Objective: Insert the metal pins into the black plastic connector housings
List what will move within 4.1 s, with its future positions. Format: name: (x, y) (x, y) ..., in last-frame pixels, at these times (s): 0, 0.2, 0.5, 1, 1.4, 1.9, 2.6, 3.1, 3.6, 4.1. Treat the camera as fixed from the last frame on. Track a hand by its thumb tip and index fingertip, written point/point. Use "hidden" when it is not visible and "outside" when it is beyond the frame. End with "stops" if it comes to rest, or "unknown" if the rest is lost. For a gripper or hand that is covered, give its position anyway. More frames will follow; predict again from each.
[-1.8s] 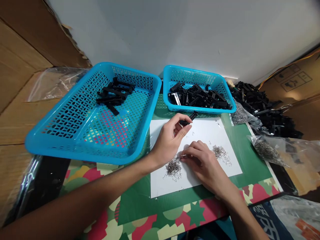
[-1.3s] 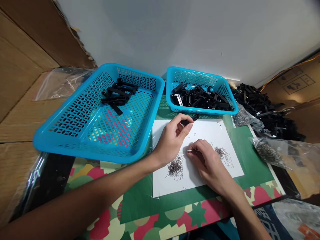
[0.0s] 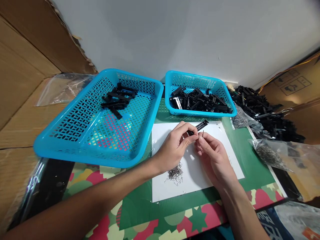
black plastic connector housing: (198, 128) (197, 128) (200, 132) (199, 133) (200, 127) (204, 130) stops
thin metal pin tool: (203, 135) (204, 136) (205, 138) (208, 142) (209, 145) (206, 150) hidden hidden (208, 151) (211, 152)
left hand: (200, 135)/(198, 138) (198, 134)/(196, 139) (199, 138)/(199, 142) (201, 139)/(200, 142) (202, 139)/(197, 127) (205, 142)/(206, 128) (207, 146)/(203, 128) (207, 146)/(203, 129) (207, 143)/(202, 125) (206, 148)/(202, 131)
right hand: (198, 137)/(198, 143) (204, 139)/(202, 138) (205, 142)/(202, 144) (205, 144)/(203, 145) (211, 141)/(207, 140) (204, 143)/(201, 144) (204, 146)/(203, 144) (204, 145)/(203, 145) (208, 144)/(203, 143) (205, 145)/(202, 144)

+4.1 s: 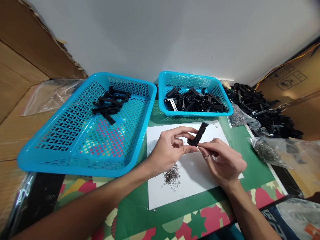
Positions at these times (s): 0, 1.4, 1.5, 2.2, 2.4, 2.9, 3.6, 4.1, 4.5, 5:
black plastic connector housing: (199, 135) (199, 142) (197, 145) (193, 145) (193, 145) (191, 146) (195, 141) (201, 138) hidden hidden
thin metal pin tool: (208, 155) hidden hidden (208, 131) (206, 132) (204, 135) hidden hidden hidden hidden
left hand: (203, 151)/(198, 133) (199, 147)/(198, 138) (195, 146)/(196, 144) (193, 150)/(195, 147) (193, 150)/(194, 147) (191, 150)/(193, 151) (184, 139)/(188, 137) (190, 140)/(192, 137) (181, 139)/(187, 133) (176, 143)/(182, 135)
right hand: (202, 148)/(198, 147) (205, 145)/(198, 148) (202, 148)/(197, 148) (199, 136)/(199, 140) (198, 137)/(197, 142) (197, 140)/(194, 143) (207, 137)/(203, 134) (215, 139)/(211, 133) (212, 112)/(210, 108) (109, 125)/(105, 126)

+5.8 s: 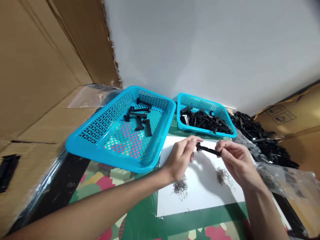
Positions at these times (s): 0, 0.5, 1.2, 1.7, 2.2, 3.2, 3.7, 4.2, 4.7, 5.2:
black plastic connector housing: (209, 150) (196, 139) (201, 139) (201, 140) (200, 140) (200, 154) (199, 152) (199, 153) (201, 154) (201, 154)
thin metal pin tool: hidden (200, 149) hidden hidden hidden hidden hidden hidden (221, 155) hidden
left hand: (196, 138)/(202, 143) (194, 133)/(192, 140) (207, 149)/(207, 149) (207, 147)/(204, 151) (206, 146)/(204, 151) (209, 158)/(209, 154) (205, 155)/(207, 153) (204, 154)/(205, 154) (203, 158)/(206, 157) (203, 159)/(207, 160)
right hand: (221, 149)/(219, 149) (201, 150)/(200, 150) (209, 147)/(208, 151) (206, 149)/(205, 152) (207, 148)/(205, 150) (208, 151)/(208, 155) (207, 151)/(209, 157) (220, 145)/(214, 142) (214, 143)/(216, 148) (213, 142)/(215, 146)

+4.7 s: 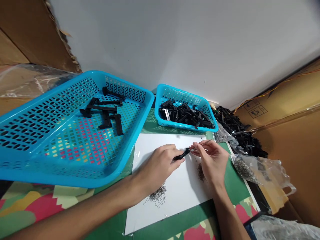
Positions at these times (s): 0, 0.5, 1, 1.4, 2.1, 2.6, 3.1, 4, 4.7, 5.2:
black plastic connector housing: (182, 155) (182, 155) (183, 155) (181, 153) (170, 135) (179, 140) (171, 135) (176, 136) (189, 151) (182, 145)
thin metal pin tool: (202, 154) hidden hidden hidden (174, 152) (171, 162) (167, 174) (176, 167) hidden hidden
left hand: (184, 159)/(187, 157) (183, 160)/(188, 160) (184, 160)/(186, 163) (185, 157)/(189, 157) (174, 136)/(178, 135) (179, 142)/(183, 143) (173, 136)/(178, 138) (175, 140)/(181, 142) (189, 152)/(190, 161) (188, 149)/(186, 154)
right hand: (195, 142)/(197, 146) (194, 141)/(196, 145) (192, 141)/(194, 148) (192, 141)/(194, 148) (177, 154)/(176, 155) (185, 154)/(182, 157) (166, 174)/(163, 175) (173, 170)/(173, 174) (196, 159)/(192, 162) (192, 153)/(189, 154)

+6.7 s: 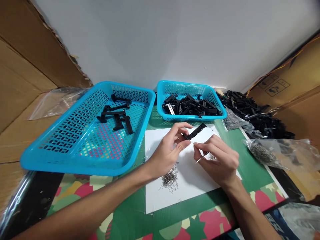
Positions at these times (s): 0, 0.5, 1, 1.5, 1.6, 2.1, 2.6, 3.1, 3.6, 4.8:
black plastic connector housing: (195, 132) (200, 134) (200, 135) (199, 135) (199, 135) (198, 137) (195, 144) (193, 143) (194, 147) (195, 147)
thin metal pin tool: (201, 159) (201, 159) (201, 159) (200, 159) (200, 160) (202, 156) (201, 152) (200, 148) hidden (211, 134)
left hand: (192, 141)/(193, 129) (196, 143)/(189, 140) (196, 144)/(190, 138) (196, 144)/(190, 139) (196, 144)/(190, 139) (198, 143)/(191, 140) (195, 138)/(190, 143) (199, 147)/(194, 145) (191, 150)/(195, 147) (190, 148)/(194, 147)
right hand: (199, 147)/(194, 151) (198, 146)/(196, 153) (198, 146)/(196, 151) (197, 146)/(195, 152) (197, 147)/(195, 152) (198, 146)/(194, 147) (193, 149)/(191, 143) (200, 144)/(195, 146) (209, 138)/(201, 134) (205, 136)/(201, 138)

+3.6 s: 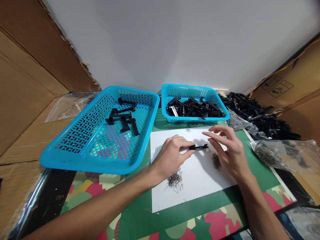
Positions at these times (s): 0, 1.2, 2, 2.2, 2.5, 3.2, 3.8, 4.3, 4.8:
black plastic connector housing: (134, 127) (134, 127) (134, 127) (134, 127) (134, 127) (183, 126) (181, 130) (186, 135) (187, 136)
thin metal pin tool: hidden (215, 134) hidden hidden hidden (192, 129) (192, 147) hidden hidden
left hand: (195, 151)/(199, 147) (194, 148)/(198, 148) (185, 130)/(190, 132) (184, 130)/(189, 132) (181, 131)/(182, 137) (170, 122)/(183, 132) (186, 133)/(187, 132) (190, 141)/(194, 143) (193, 138)/(192, 147)
right hand: (213, 139)/(205, 135) (209, 136)/(205, 139) (209, 99)/(206, 98) (201, 110)/(196, 109) (137, 124)/(143, 123) (188, 129)/(188, 132) (191, 147)/(191, 149) (194, 146)/(193, 150) (195, 141)/(193, 142)

